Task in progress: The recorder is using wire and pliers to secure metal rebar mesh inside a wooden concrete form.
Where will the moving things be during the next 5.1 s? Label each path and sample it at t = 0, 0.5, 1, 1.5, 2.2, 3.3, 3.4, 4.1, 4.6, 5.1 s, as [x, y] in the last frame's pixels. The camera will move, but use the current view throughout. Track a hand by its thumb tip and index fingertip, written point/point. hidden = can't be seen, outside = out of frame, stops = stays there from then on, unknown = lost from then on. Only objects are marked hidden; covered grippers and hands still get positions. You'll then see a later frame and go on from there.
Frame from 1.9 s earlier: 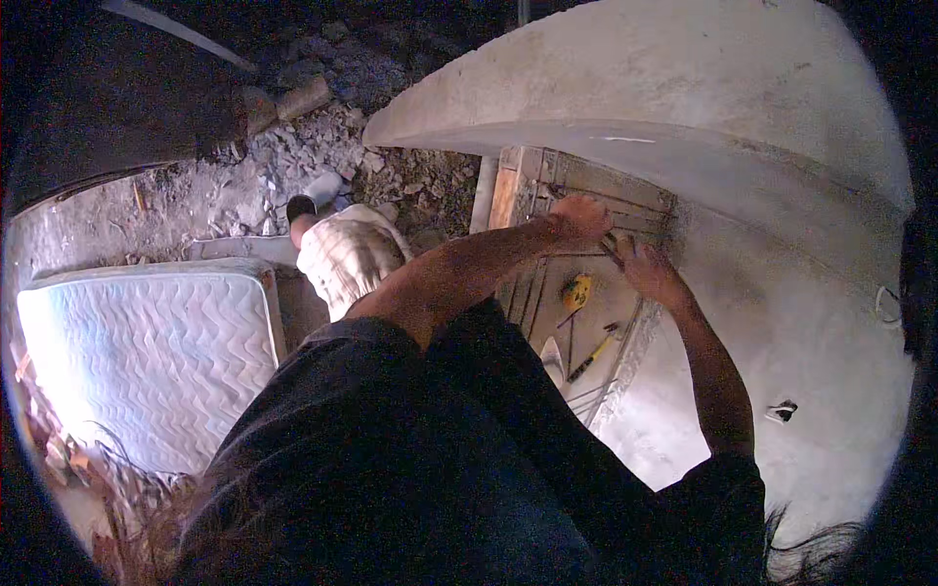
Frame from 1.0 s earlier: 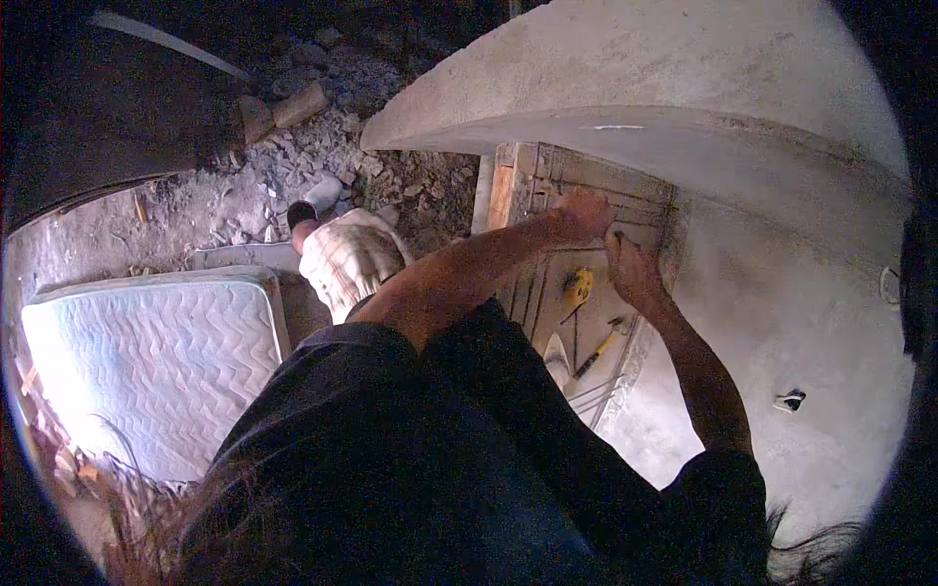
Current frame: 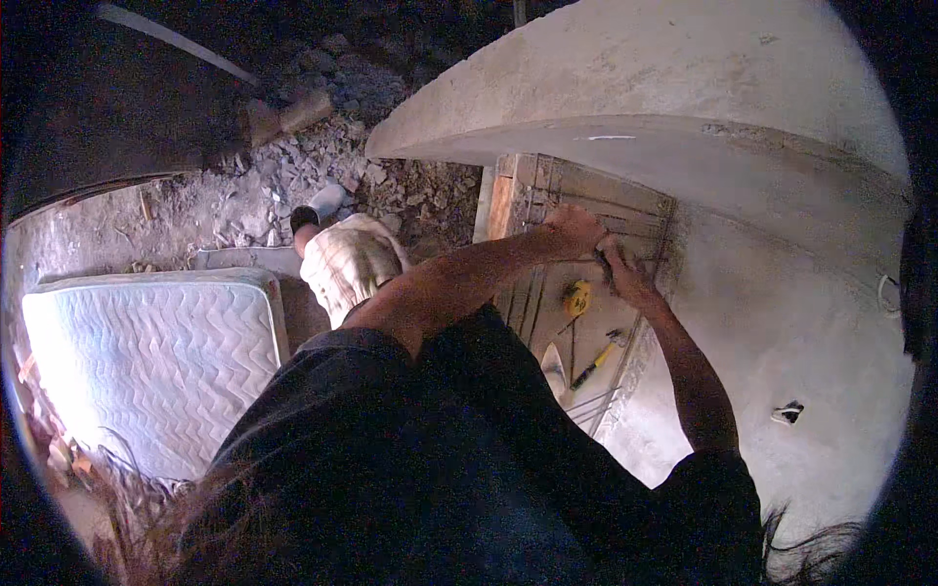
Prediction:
long dark metal pincer pliers: [602, 258] [591, 276] [584, 277] [598, 280] [556, 329] [594, 311] [595, 314] [605, 306] [602, 328] [599, 330]
bunch of thin tie wires: hidden hidden hidden hidden [576, 325] [586, 279] [586, 283] [601, 288] [588, 277] [581, 255]
left hand: [591, 254]/[598, 234] [576, 256]/[588, 242] [574, 262]/[584, 250] [589, 284]/[608, 259] [586, 338]/[589, 334] [586, 296]/[583, 293] [589, 298]/[586, 288] [598, 295]/[609, 281] [578, 284]/[589, 268] [586, 262]/[580, 264]
right hand: [608, 244]/[597, 273] [588, 257]/[575, 286] [594, 276]/[588, 295] [588, 308]/[573, 324] [541, 362]/[531, 351] [572, 345]/[557, 314] [558, 344]/[564, 308] [575, 321]/[580, 308] [600, 348]/[588, 324] [581, 337]/[591, 330]

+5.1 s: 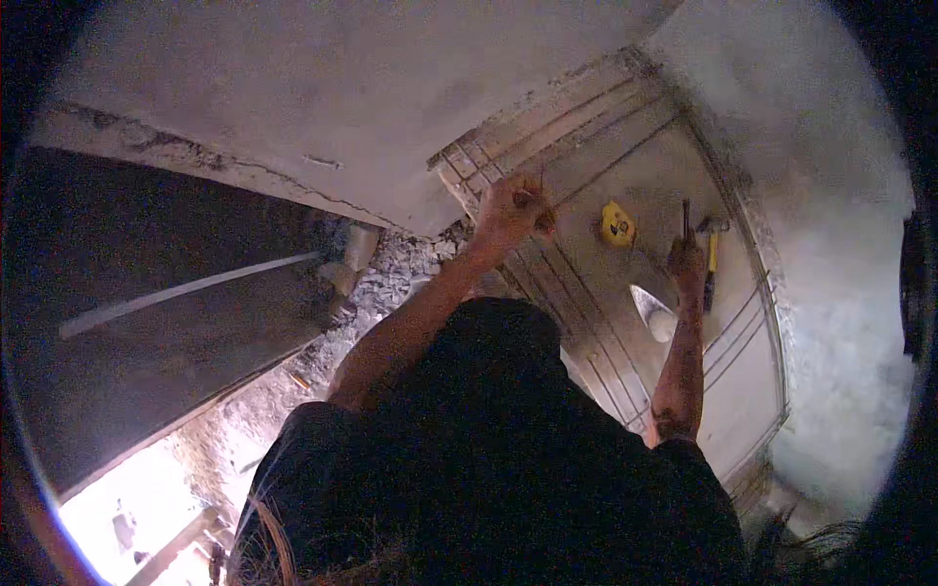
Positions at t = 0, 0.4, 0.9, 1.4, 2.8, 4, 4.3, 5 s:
long dark metal pincer pliers: [686, 227] [668, 223] [666, 236] stops
bunch of thin tie wires: [535, 195] [531, 202] [515, 202] [443, 177] hidden hidden hidden hidden
short piece of tie wire: hidden hidden [528, 219] [523, 178] [475, 167] [458, 171] [467, 157] [473, 164]
left hand: [545, 197]/[545, 202] [544, 205]/[541, 198] [518, 193]/[509, 194] [451, 174]/[452, 174] [455, 175]/[450, 159] [469, 186]/[455, 152] [466, 175]/[450, 142] [473, 172]/[471, 153]
right hand: [675, 248]/[681, 234] [634, 230]/[634, 215] [564, 246]/[556, 230] [549, 179]/[541, 170] [502, 175]/[502, 177] [466, 187]/[463, 189] [473, 154]/[478, 149] [481, 177]/[489, 165]

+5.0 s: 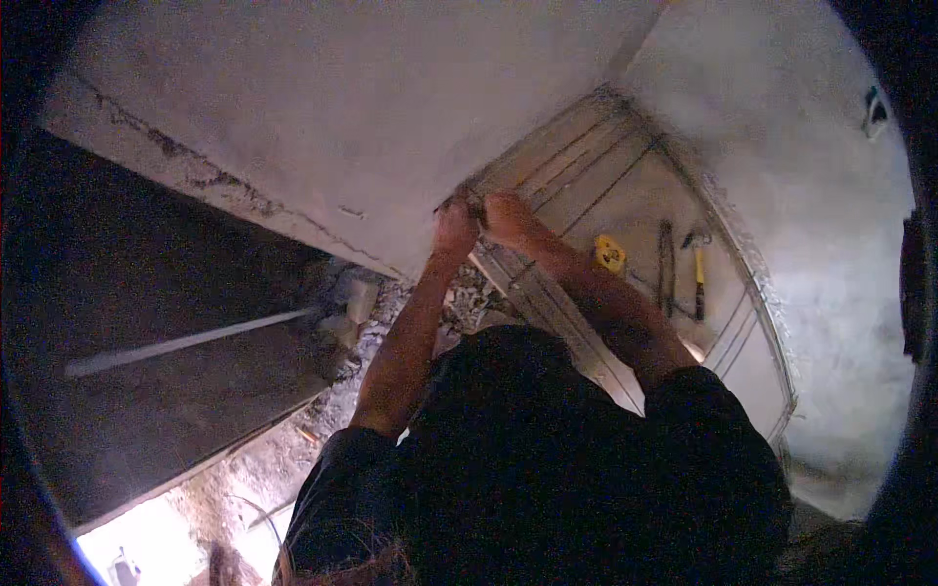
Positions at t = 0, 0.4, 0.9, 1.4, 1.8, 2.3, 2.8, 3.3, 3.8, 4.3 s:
long dark metal pincer pliers: [665, 264] [665, 264] [665, 264] [665, 264] [665, 264] [665, 264] [670, 251] [550, 208] [529, 209] [520, 210]
bunch of thin tie wires: hidden hidden hidden hidden hidden [532, 259] [543, 227] [542, 239] [556, 229] [567, 235]
short piece of tie wire: [476, 209] [473, 216] [474, 209] [475, 209] [492, 223] [481, 229] stops
left hand: [477, 218]/[473, 200] [452, 203]/[454, 199] [456, 202]/[458, 207] [476, 215]/[460, 196] [503, 244]/[509, 239] [521, 239]/[528, 241] [528, 214]/[532, 210] [550, 240]/[542, 217] [564, 234]/[554, 213] [575, 240]/[559, 223]
right hand: [484, 221]/[490, 210] [480, 203]/[482, 213] [498, 216]/[498, 207] [482, 227]/[487, 223] [506, 228]/[512, 212] [594, 248]/[597, 238] [657, 261]/[660, 252] [578, 210]/[579, 199] [558, 208]/[552, 198] [550, 205]/[537, 186]

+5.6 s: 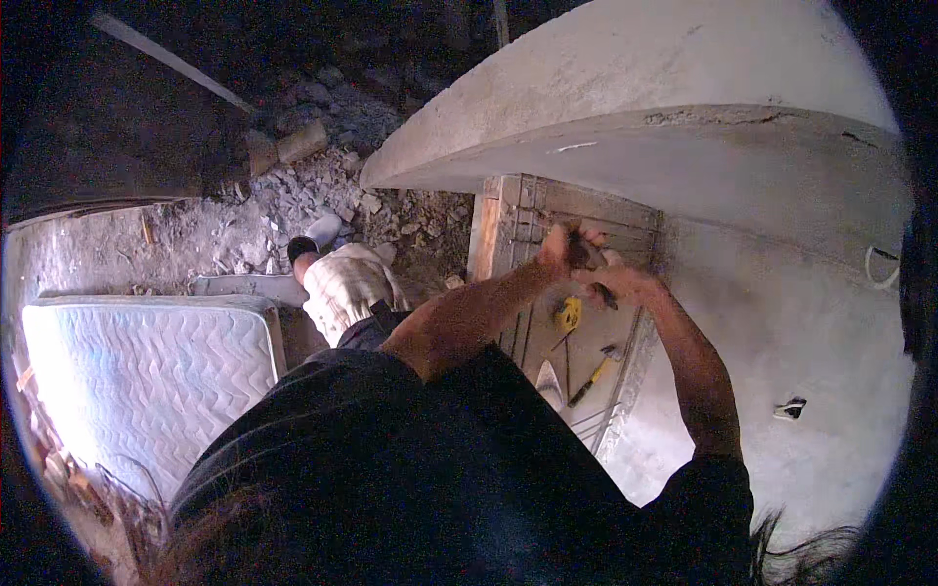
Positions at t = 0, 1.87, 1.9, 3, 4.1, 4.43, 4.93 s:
long dark metal pincer pliers: [588, 256] [575, 246] [582, 256] [586, 256] [584, 267] [578, 298] [601, 314]
left hand: [575, 213]/[586, 230] [580, 221]/[593, 235] [583, 223]/[596, 238] [576, 216]/[589, 223] [578, 239]/[575, 254] [596, 268]/[591, 274] [569, 318]/[576, 300]
right hand: [579, 271]/[585, 270] [593, 256]/[593, 267] [596, 259]/[589, 282] [601, 253]/[601, 263] [598, 264]/[598, 298] [565, 322]/[556, 320] [582, 345]/[579, 329]

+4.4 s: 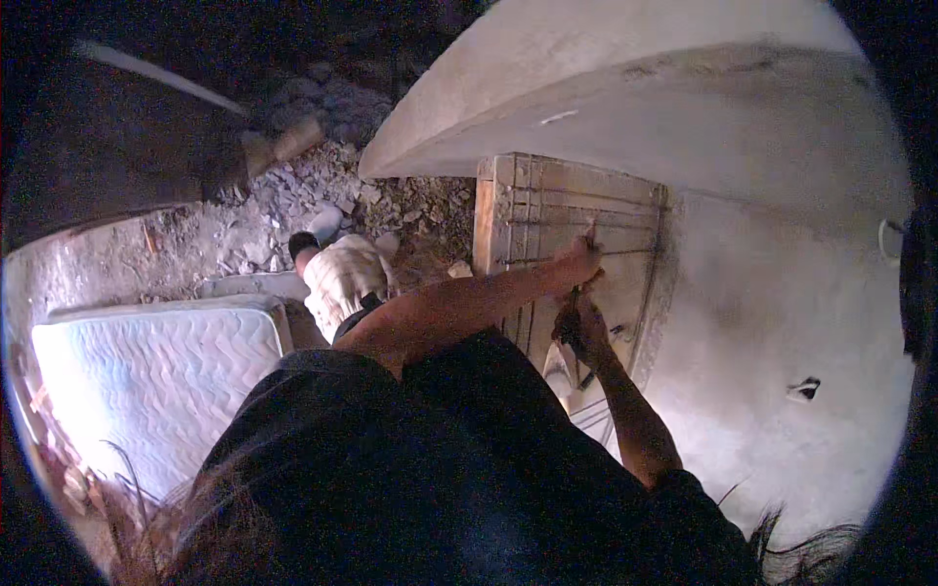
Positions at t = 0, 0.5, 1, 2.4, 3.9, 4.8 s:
long dark metal pincer pliers: [580, 278] [607, 294] [608, 298] [606, 309] stops
bunch of thin tie wires: hidden [581, 297] [572, 292] [525, 208] hidden hidden
short piece of tie wire: hidden hidden hidden [547, 227] [502, 174] [501, 185]
left hand: [599, 245]/[595, 251] [575, 299]/[581, 279] [583, 286]/[576, 279] [538, 197]/[532, 208] [490, 162]/[487, 154] [502, 171]/[513, 158]
right hand: [569, 304]/[560, 302] [589, 328]/[585, 311] [579, 321]/[582, 301] [560, 264]/[563, 243] [516, 189]/[513, 186] [506, 194]/[508, 201]

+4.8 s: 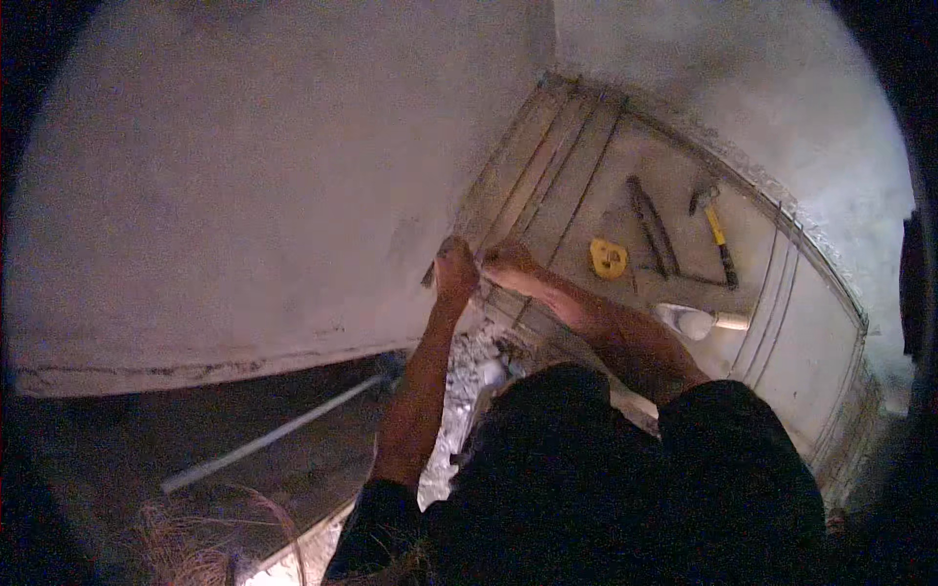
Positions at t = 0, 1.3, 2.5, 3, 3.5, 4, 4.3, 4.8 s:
long dark metal pincer pliers: [649, 223] [649, 223] [649, 223] [649, 223] [649, 223] [653, 209] [652, 208] [526, 246]
bunch of thin tie wires: hidden hidden hidden hidden [521, 289] [538, 277] [540, 262] [562, 256]
short piece of tie wire: [478, 265] [479, 248] [467, 246] [474, 251] [475, 255] [461, 262] stops
left hand: [469, 257]/[464, 240] [473, 245]/[462, 227] [469, 259]/[455, 239] [470, 263]/[453, 252] [535, 292]/[526, 274] [530, 253]/[538, 255] [542, 248]/[543, 251] [566, 269]/[556, 258]
right hand: [484, 268]/[494, 267] [492, 256]/[495, 252] [494, 249]/[487, 235] [491, 254]/[491, 243] [483, 256]/[490, 257] [662, 218]/[675, 197] [653, 222]/[666, 216] [570, 229]/[571, 221]

